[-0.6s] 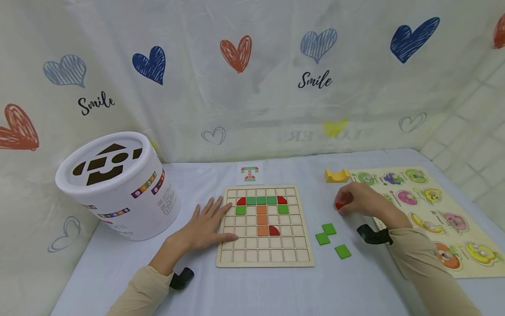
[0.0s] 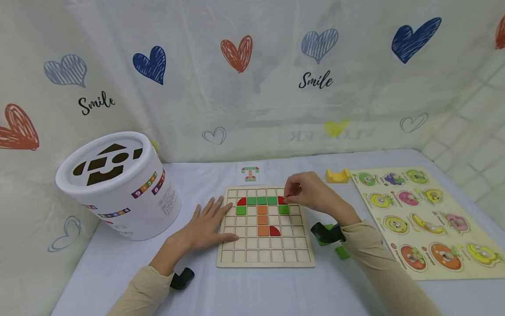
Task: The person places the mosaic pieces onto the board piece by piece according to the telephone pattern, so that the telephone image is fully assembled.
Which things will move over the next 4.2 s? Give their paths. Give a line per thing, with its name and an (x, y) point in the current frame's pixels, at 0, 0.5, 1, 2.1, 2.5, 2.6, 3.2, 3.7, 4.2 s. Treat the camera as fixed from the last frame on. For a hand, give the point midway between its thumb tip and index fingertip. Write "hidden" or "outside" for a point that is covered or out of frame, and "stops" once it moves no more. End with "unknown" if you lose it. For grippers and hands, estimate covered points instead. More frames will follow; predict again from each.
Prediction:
red quarter-circle tile: (293, 190) (252, 224) (252, 231) stops
right hand: (293, 202) (259, 223) (258, 229) (257, 233) (260, 235) (265, 233) (325, 232) (333, 233) (333, 233)

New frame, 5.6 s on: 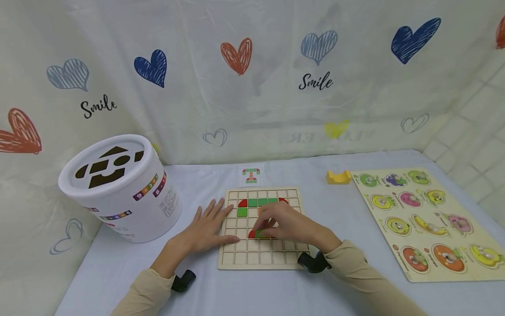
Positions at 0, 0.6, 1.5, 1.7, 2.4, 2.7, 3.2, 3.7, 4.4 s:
green square tile: (260, 233) (253, 243) stops
right hand: (265, 236) (256, 244) (257, 245) (256, 245) (260, 246) (268, 249) (312, 242) (327, 243) (329, 245)

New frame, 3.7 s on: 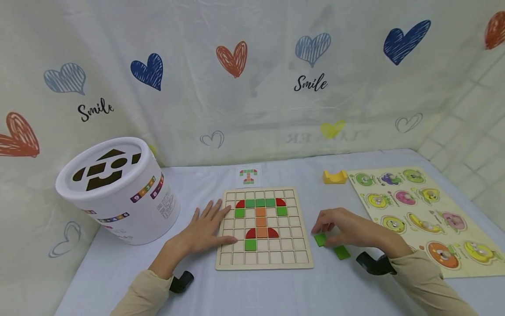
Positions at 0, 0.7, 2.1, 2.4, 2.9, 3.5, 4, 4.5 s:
green square tile: (320, 240) (322, 238) (267, 239) (263, 244) stops
right hand: (324, 242) (326, 244) (271, 241) (267, 243) (267, 245) (266, 245) (269, 245) (281, 247)

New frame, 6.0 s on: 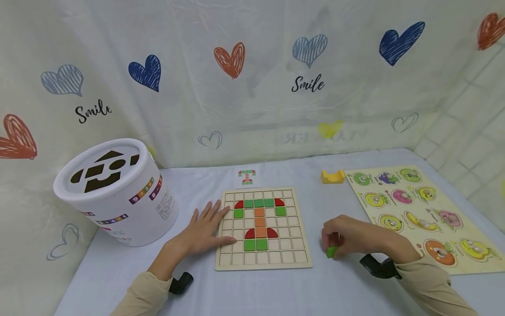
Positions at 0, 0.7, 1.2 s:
green square tile: (332, 251) (279, 236) hidden
right hand: (335, 257) (284, 238) unknown

